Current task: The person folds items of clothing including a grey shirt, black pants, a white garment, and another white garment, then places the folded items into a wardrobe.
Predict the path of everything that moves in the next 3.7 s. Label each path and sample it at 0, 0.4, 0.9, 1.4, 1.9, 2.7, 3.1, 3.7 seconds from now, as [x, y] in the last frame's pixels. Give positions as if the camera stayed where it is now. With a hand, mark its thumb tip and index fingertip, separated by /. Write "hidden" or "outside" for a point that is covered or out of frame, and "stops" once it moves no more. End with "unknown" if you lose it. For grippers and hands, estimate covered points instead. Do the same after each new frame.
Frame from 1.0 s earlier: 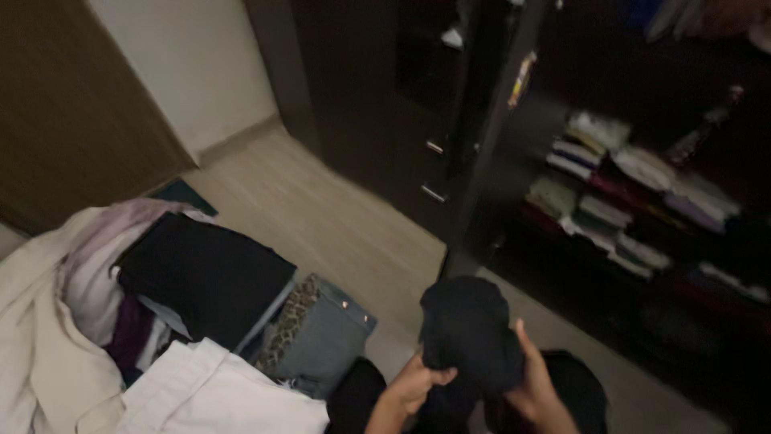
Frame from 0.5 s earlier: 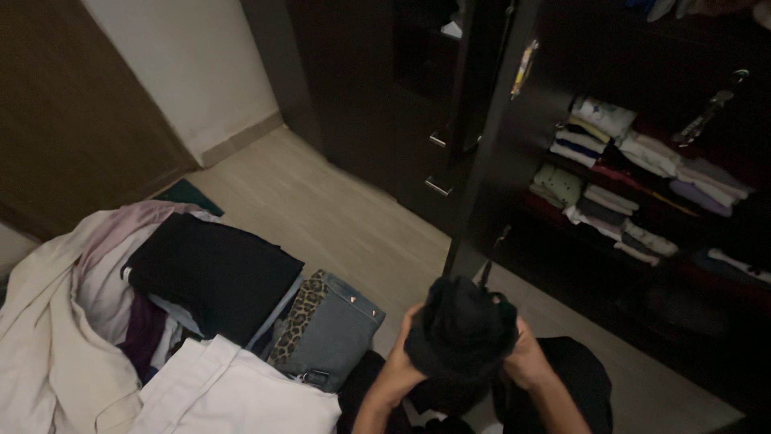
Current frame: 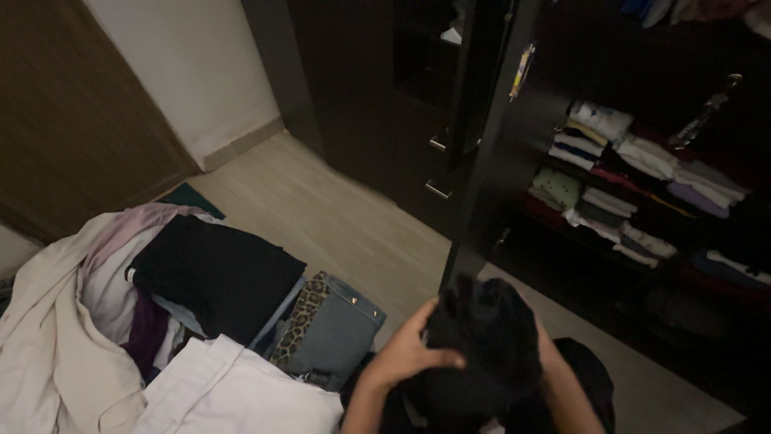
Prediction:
black pants: [479, 344] [459, 335] [463, 308] [477, 323] [453, 317] [484, 312] [463, 310] [445, 301]
left hand: [463, 367]/[452, 300] [391, 281]/[389, 273] [350, 239]/[346, 236] [357, 276]/[388, 245] [352, 271]/[360, 253] [368, 230]/[357, 209] [470, 259]/[480, 247] [449, 252]/[453, 238]
right hand: [503, 315]/[491, 312] [535, 330]/[520, 297] [585, 281]/[595, 271] [593, 285]/[604, 258] [581, 304]/[582, 296] [622, 242]/[630, 236] [509, 254]/[512, 244] [490, 285]/[501, 245]

